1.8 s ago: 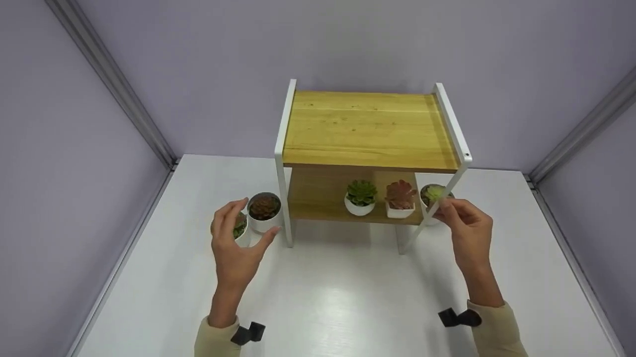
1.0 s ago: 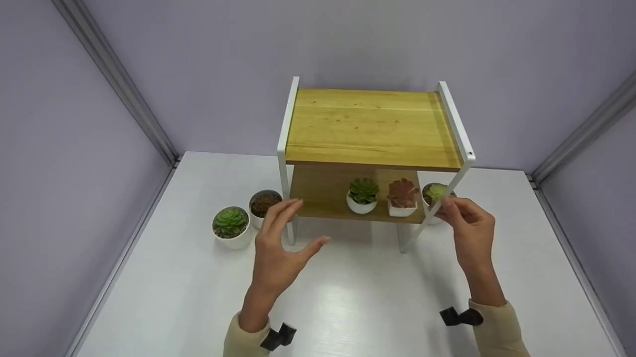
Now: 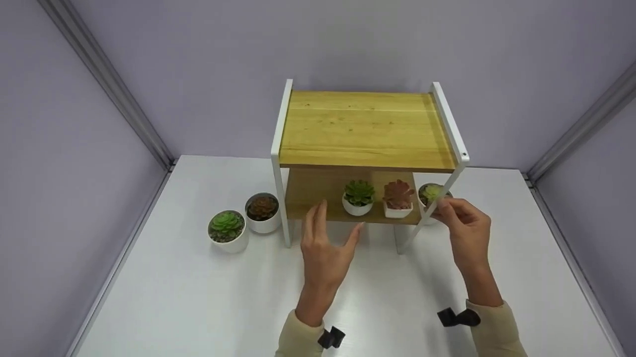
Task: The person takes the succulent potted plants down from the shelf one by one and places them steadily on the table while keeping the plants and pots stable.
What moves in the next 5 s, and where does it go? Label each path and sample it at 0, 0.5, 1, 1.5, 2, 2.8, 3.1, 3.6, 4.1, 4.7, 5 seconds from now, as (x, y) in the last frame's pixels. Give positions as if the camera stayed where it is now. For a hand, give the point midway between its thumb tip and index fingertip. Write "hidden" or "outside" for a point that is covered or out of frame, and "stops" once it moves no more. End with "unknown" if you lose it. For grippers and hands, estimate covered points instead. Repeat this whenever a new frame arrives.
small green succulent in round white pot: (358, 197) (358, 197) (358, 197) (358, 197) (358, 198) (358, 197) (358, 197) (357, 196) (352, 192) (340, 190) (332, 192)
left hand: (344, 211) (352, 208) (360, 201) stops

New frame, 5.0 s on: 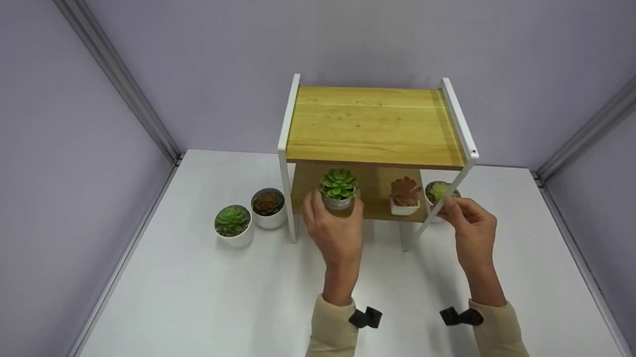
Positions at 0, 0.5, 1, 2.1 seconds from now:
small green succulent in round white pot: (339, 188) (324, 195) (314, 203) (264, 226)
left hand: (341, 189) (327, 195) (317, 204) (268, 226)

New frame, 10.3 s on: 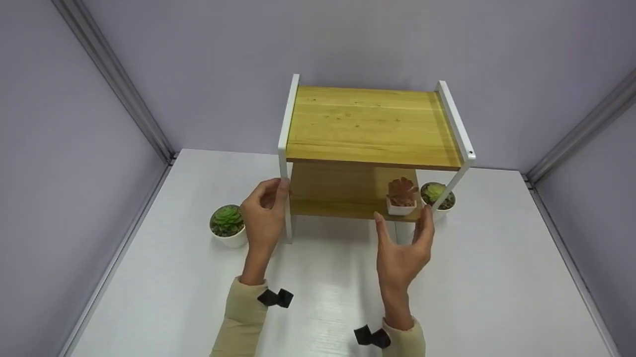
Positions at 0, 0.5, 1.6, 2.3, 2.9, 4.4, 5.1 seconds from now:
red succulent in square white pot: (401, 196) (401, 196) (401, 196) (401, 195) (401, 196) (400, 206) (410, 217)
right hand: (401, 211) (404, 204) (402, 200) (400, 197) (400, 198) (398, 215) (409, 225)

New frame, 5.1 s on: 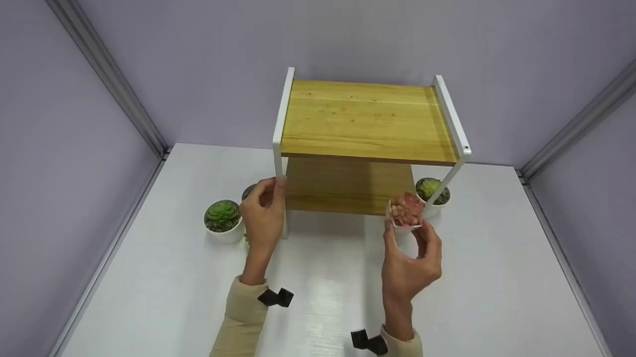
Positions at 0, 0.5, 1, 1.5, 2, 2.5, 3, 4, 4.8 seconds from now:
red succulent in square white pot: (405, 212) (421, 218) (443, 224) (460, 228) (461, 227) (462, 227) (454, 227) (439, 226) (432, 232)
right hand: (405, 220) (419, 226) (441, 230) (460, 234) (461, 233) (462, 233) (455, 232) (440, 229) (434, 233)

